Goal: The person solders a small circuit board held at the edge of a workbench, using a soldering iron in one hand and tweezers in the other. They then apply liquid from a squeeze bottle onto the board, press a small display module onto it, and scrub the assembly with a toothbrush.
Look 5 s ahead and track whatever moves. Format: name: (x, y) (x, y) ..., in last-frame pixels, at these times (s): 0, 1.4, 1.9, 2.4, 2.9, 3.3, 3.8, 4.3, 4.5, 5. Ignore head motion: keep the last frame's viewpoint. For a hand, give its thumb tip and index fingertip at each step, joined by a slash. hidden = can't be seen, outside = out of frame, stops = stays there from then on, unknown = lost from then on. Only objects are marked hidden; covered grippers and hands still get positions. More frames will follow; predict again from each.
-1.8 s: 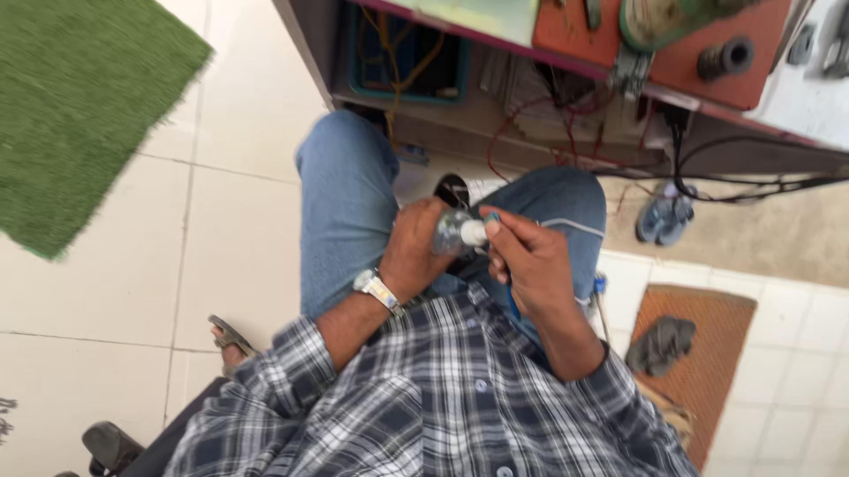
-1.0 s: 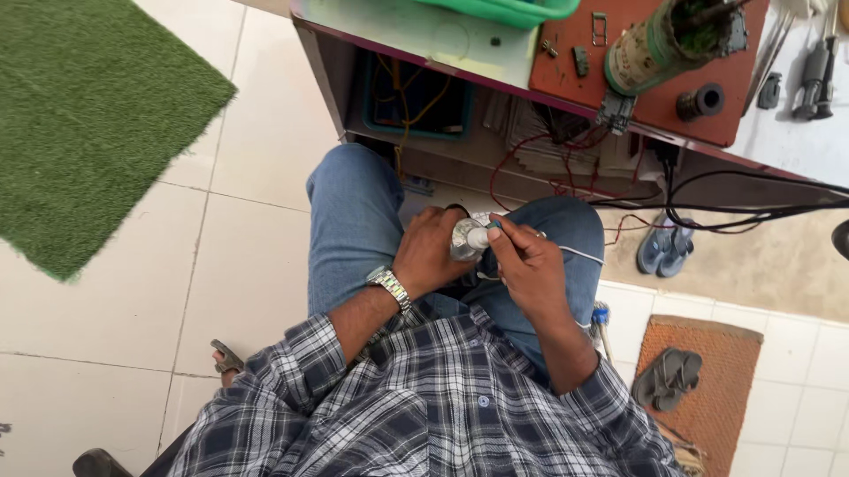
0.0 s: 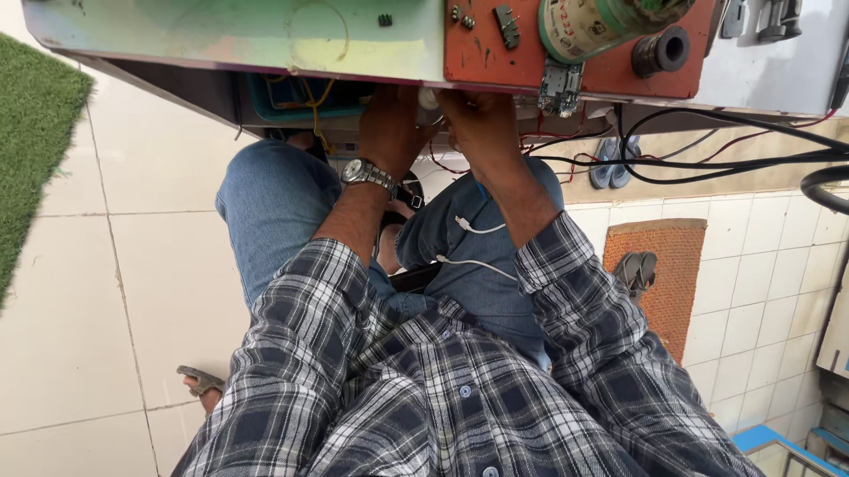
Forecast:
blue toothbrush: hidden (508, 142) (531, 165) (555, 190) (582, 218) (619, 281) (635, 133) (595, 94) (592, 87) (601, 84)
left hand: (443, 124)/(419, 69) (436, 120)/(425, 64) (438, 119)/(421, 66) (440, 117)/(427, 65) (440, 137)/(410, 77) (523, 172)/(523, 154) (561, 111)/(570, 106) (550, 112)/(559, 115) (546, 107)/(556, 112) (553, 105)/(561, 106)
right hand: (440, 87)/(443, 101) (458, 81)/(462, 96) (452, 83)/(456, 86) (446, 78)/(454, 85) (572, 150)/(565, 170) (624, 244)/(623, 239) (637, 148)/(656, 123) (600, 108)/(616, 79) (602, 107)/(618, 75) (593, 112)/(604, 83)

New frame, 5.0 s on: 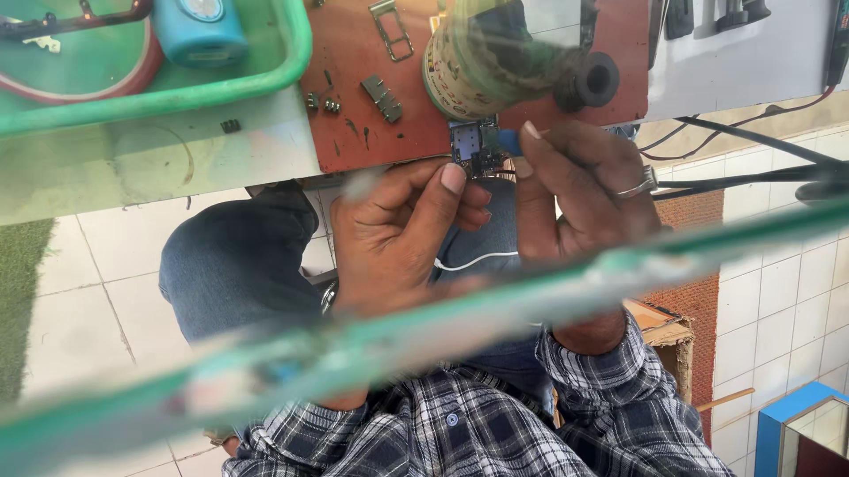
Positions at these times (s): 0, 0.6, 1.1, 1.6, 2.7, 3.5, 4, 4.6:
blue toothbrush: (512, 142) (492, 160) (507, 149) (516, 159) (493, 161) (489, 156) (509, 149) (503, 154)
left hand: (455, 180)/(471, 171) (447, 178)/(464, 175) (449, 178)/(464, 176) (460, 195)/(445, 166) (459, 181)/(429, 145) (456, 182)/(440, 153) (452, 185)/(445, 153) (454, 187)/(448, 157)
right hand: (512, 170)/(511, 145) (513, 170)/(515, 145) (504, 176)/(510, 155) (523, 176)/(536, 152) (509, 163)/(513, 143) (494, 167)/(495, 155) (510, 171)/(511, 156) (501, 174)/(504, 163)

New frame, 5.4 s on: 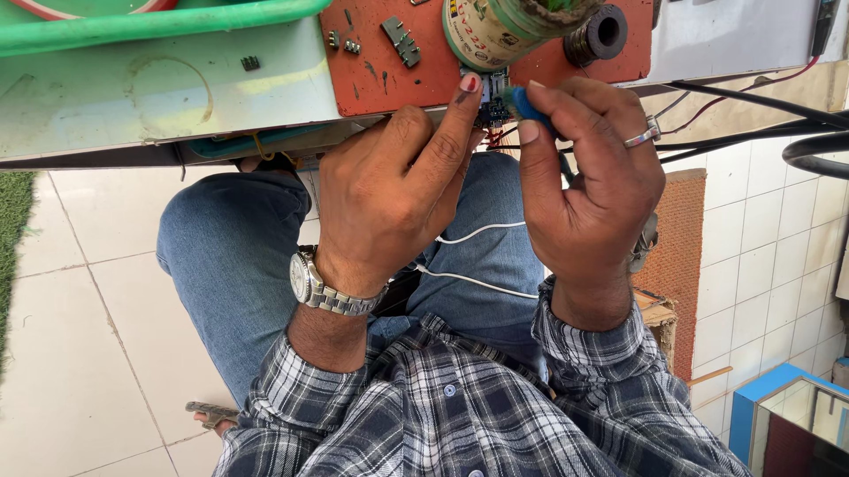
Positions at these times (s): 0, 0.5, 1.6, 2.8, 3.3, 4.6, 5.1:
blue toothbrush: (528, 106) (510, 99) (505, 104) (529, 94) (507, 104) (492, 108) (516, 93)
right hand: (525, 119)/(534, 92) (513, 118)/(513, 105) (512, 122)/(516, 105) (520, 119)/(521, 105) (519, 115)/(519, 104) (527, 114)/(520, 93) (515, 119)/(511, 97)

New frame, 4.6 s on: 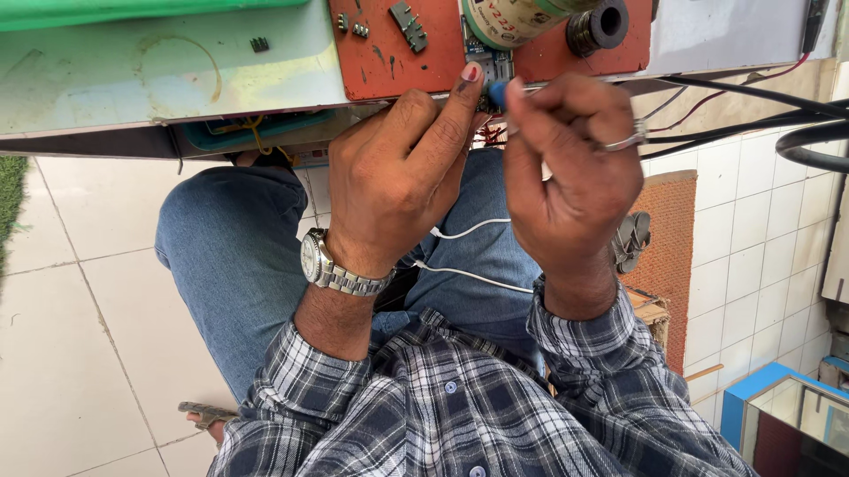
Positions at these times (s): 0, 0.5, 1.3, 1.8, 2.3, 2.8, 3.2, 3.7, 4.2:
blue toothbrush: (499, 93) (523, 77) (522, 79) (550, 199) (532, 215) (616, 244) (478, 105) hidden hidden
left hand: (465, 125)/(477, 72) (465, 125)/(476, 68) (464, 126)/(478, 69) (471, 155)/(459, 111) (434, 203)/(407, 223) (420, 206)/(407, 204) (406, 235)/(400, 220) (399, 235)/(382, 223) (395, 219)/(394, 215)
right hand: (533, 100)/(528, 76) (521, 104)/(519, 80) (519, 113)/(519, 89) (550, 217)/(558, 191) (536, 226)/(526, 211) (669, 286)/(676, 272) (433, 294)/(485, 212) outside (473, 267)/(473, 245)

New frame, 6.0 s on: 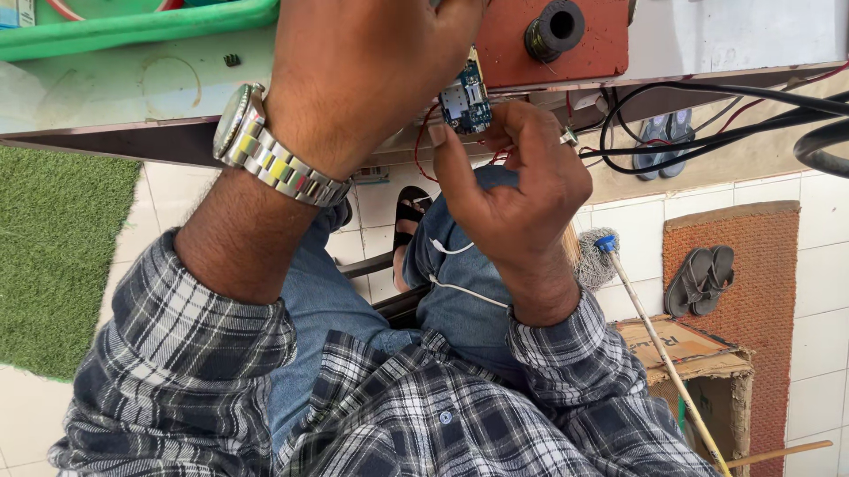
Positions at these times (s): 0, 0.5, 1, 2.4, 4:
blue circuit board with display module: (464, 95) (474, 94) (472, 168) outside outside
left hand: outside/(434, 13) (438, 76)/(409, 92) (469, 156)/(471, 188) outside outside
right hand: (440, 132)/(489, 112) (469, 160)/(515, 142) (464, 234)/(516, 206) outside outside

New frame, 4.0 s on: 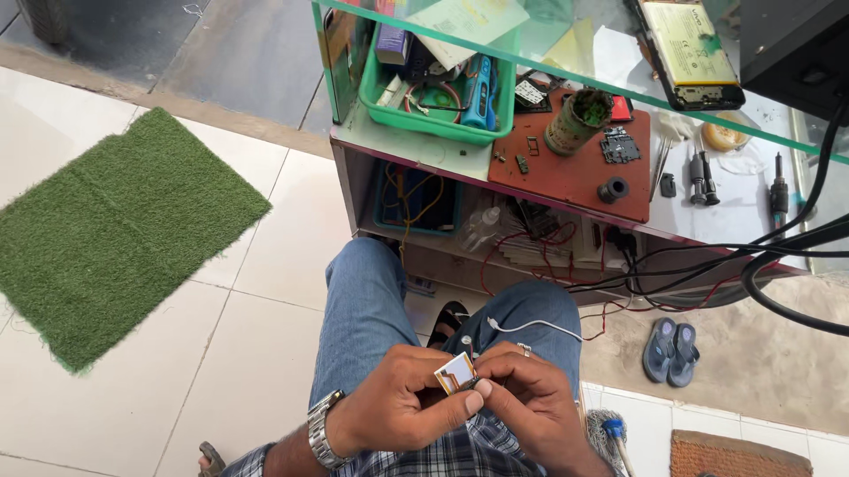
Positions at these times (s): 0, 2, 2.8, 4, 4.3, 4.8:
blue toothbrush: hidden hidden (523, 263) hidden hidden (558, 360)
blue circuit board with display module: (459, 375) (380, 343) (395, 323) (407, 311) (405, 323) (426, 319)
left hand: (474, 398)/(473, 399) (379, 345)/(380, 363) (396, 324)/(395, 341) (409, 310)/(400, 340) (406, 323)/(406, 352) (420, 313)/(444, 316)
right hand: (485, 389)/(475, 383) (555, 170)/(551, 173) (508, 204)/(505, 204) (493, 193)/(494, 195) (504, 192)/(502, 193) (566, 317)/(545, 301)

